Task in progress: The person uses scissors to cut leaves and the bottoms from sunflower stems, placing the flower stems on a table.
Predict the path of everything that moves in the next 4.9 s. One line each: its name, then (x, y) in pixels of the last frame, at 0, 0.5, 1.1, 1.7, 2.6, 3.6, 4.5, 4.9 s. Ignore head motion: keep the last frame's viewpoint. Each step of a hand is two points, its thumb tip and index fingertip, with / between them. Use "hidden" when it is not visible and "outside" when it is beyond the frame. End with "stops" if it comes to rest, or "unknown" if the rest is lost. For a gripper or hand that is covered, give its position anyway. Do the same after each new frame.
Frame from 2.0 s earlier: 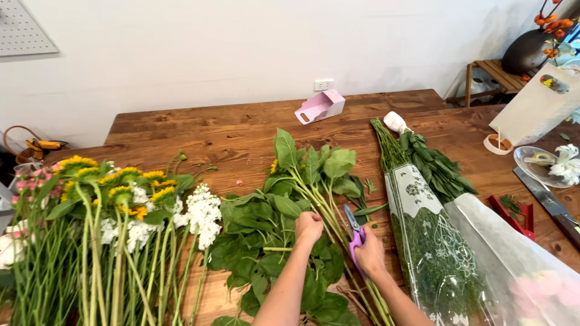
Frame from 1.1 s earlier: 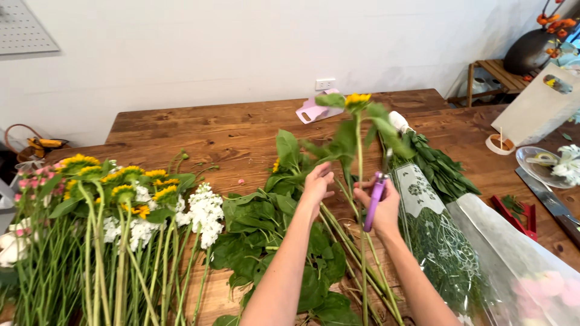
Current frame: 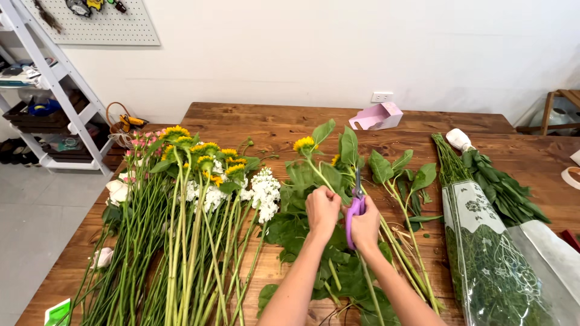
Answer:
purple-handled scissors: (356, 206) (375, 204) (354, 216) (352, 221) (360, 217) stops
sunflower with a slender stem: (349, 222) (360, 222) (340, 231) (343, 236) (340, 244) (348, 244) stops
left hand: (336, 198)/(336, 202) (319, 213)/(321, 213) (324, 193)/(324, 193) (326, 201)/(327, 201) (331, 206)/(339, 206) (337, 204)/(339, 204) (344, 205)/(346, 205) (337, 205)/(342, 205)
right hand: (341, 208)/(350, 204) (354, 208)/(363, 204) (334, 216)/(343, 224) (329, 216)/(349, 233) (342, 199)/(347, 217) (346, 197)/(349, 217) (344, 193)/(349, 214) (349, 193)/(350, 217)

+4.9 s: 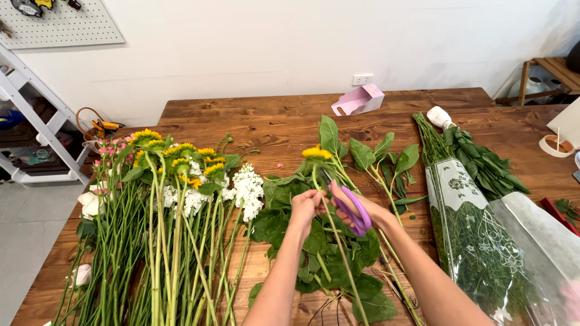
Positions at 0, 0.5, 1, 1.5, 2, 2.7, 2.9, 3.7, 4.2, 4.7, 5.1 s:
purple-handled scissors: (344, 201) (343, 200) (343, 197) (343, 197) (342, 197) (336, 221) (332, 220) (334, 221) (316, 286) (336, 251) (328, 237)
sunflower with a slender stem: (335, 231) (333, 232) (334, 232) (334, 232) (334, 232) (316, 224) (311, 218) (278, 184) (252, 178) (260, 195) (288, 195)
left hand: (320, 194)/(325, 194) (319, 194)/(326, 193) (321, 193)/(328, 193) (320, 194)/(327, 193) (321, 194)/(328, 194) (288, 177)/(294, 173) (281, 170)/(285, 167) (289, 198)/(292, 202) (269, 195)/(273, 195) (271, 200)/(275, 202) (296, 205)/(302, 207)
right hand: (329, 181)/(332, 205) (327, 178)/(330, 202) (326, 177)/(330, 203) (325, 179)/(330, 202) (323, 178)/(329, 202) (320, 240)/(325, 228) (314, 235)/(321, 223) (318, 215)/(319, 221) (308, 262)/(302, 293) (316, 249)/(324, 253) (310, 247)/(315, 240)

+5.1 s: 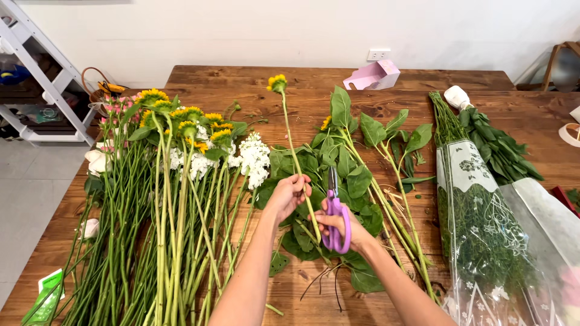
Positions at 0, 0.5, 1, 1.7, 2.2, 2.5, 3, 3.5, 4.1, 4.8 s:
purple-handled scissors: (334, 210) (337, 213) (335, 216) (345, 211) (354, 206) (345, 191) (332, 184) (392, 188) (419, 204) (434, 152)
sunflower with a slender stem: (296, 166) (296, 164) (290, 160) (276, 157) (249, 167) (206, 186) (193, 199) (200, 187) (200, 187) hidden
sunflower with a long thick stem: (404, 199) (404, 199) (404, 199) (404, 199) (404, 199) (404, 199) (404, 199) (404, 199) (404, 199) (430, 165)
left hand: (304, 178)/(310, 180) (306, 182)/(311, 186) (305, 181)/(310, 184) (287, 171)/(291, 175) (258, 196)/(255, 196) (209, 209)/(211, 214) (196, 226)/(196, 224) (266, 184)/(258, 191) (339, 185)/(337, 190) (337, 183)/(335, 187)
right hand: (315, 219)/(321, 212) (320, 225)/(326, 216) (325, 227)/(329, 220) (334, 226)/(338, 212) (340, 213)/(350, 207) (335, 199)/(342, 194) (321, 190)/(329, 187) (385, 189)/(394, 189) (416, 203)/(417, 205) (404, 159)/(424, 154)

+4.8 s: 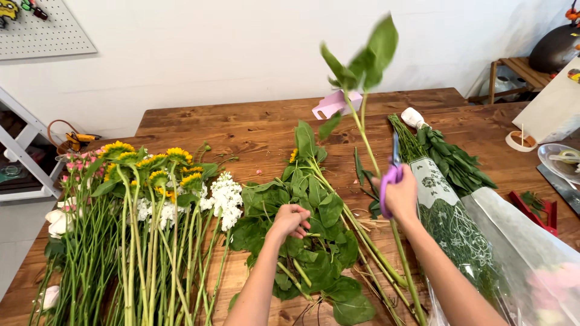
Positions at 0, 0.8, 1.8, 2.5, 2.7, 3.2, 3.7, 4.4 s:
purple-handled scissors: (392, 175) (311, 219) (313, 221) (316, 215) (316, 216) (318, 205) (305, 196) (319, 191)
sunflower with a long thick stem: (385, 190) (290, 217) (300, 228) (301, 225) (302, 225) (304, 227) stops
left hand: (309, 214)/(308, 217) (272, 192)/(271, 191) (286, 204)/(287, 202) (292, 201)/(298, 202) (294, 201)/(298, 202) (296, 203)/(300, 206) (303, 211)/(304, 209) (303, 211)/(310, 211)
right hand: (366, 184)/(384, 178) (292, 233)/(303, 220) (294, 225)/(306, 230) (296, 198)/(304, 221) (295, 201)/(303, 221) (306, 180)/(304, 209) (304, 164)/(292, 208) (315, 162)/(307, 198)

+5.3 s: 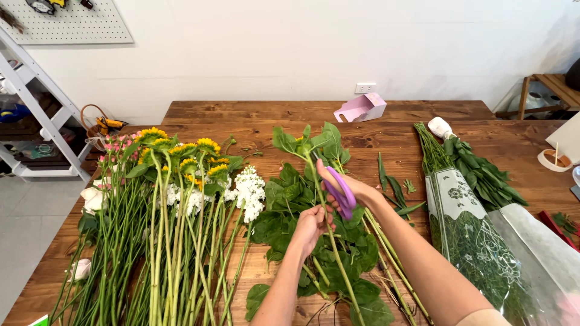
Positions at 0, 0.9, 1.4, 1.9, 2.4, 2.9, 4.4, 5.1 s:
purple-handled scissors: (335, 186) (341, 191) (346, 190) (351, 193) (352, 192) (351, 181) (353, 183) (357, 206)
sunflower with a long thick stem: (330, 230) (334, 230) (336, 229) (341, 230) (341, 230) (345, 226) (344, 227) (325, 223)
left hand: (322, 208)/(331, 210) (328, 208)/(336, 207) (331, 208)/(333, 211) (336, 209)/(333, 212) (337, 208)/(334, 211) (342, 207)/(346, 205) (342, 210)/(347, 209) (317, 196)/(322, 195)
right hand: (318, 163)/(322, 191) (338, 159)/(326, 197) (343, 160)/(331, 191) (354, 164)/(335, 195) (341, 174)/(341, 196) (343, 158)/(335, 181) (350, 149)/(337, 186) (334, 193)/(339, 207)

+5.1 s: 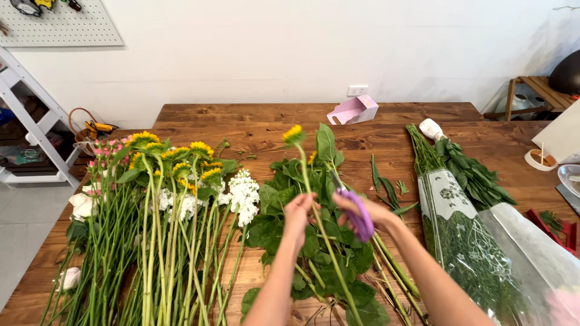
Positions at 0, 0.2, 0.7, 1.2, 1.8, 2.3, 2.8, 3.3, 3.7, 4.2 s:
purple-handled scissors: (351, 206) (338, 240) (322, 203) (334, 252) (324, 254) (316, 260) (317, 258) (313, 301) (315, 297) (323, 272)
sunflower with a long thick stem: (320, 225) (310, 224) (318, 227) (289, 211) (270, 196) (259, 202) (253, 178) (231, 168) (232, 168) (248, 181)
left hand: (311, 197)/(316, 196) (293, 180)/(294, 180) (330, 248)/(327, 249) (295, 214)/(299, 219) (283, 208)/(288, 212) (268, 210)/(272, 211) (256, 184)/(265, 186) (244, 190)/(253, 190) (250, 194)/(258, 194) (263, 199)/(268, 199)
right hand: (328, 194)/(334, 208) (320, 254)/(325, 246) (309, 214)/(317, 206) (315, 264)/(321, 256) (310, 264)/(317, 257) (311, 271)/(312, 263) (301, 260)/(304, 254) (305, 277)/(297, 315) (310, 268)/(300, 311) (308, 253)/(312, 277)

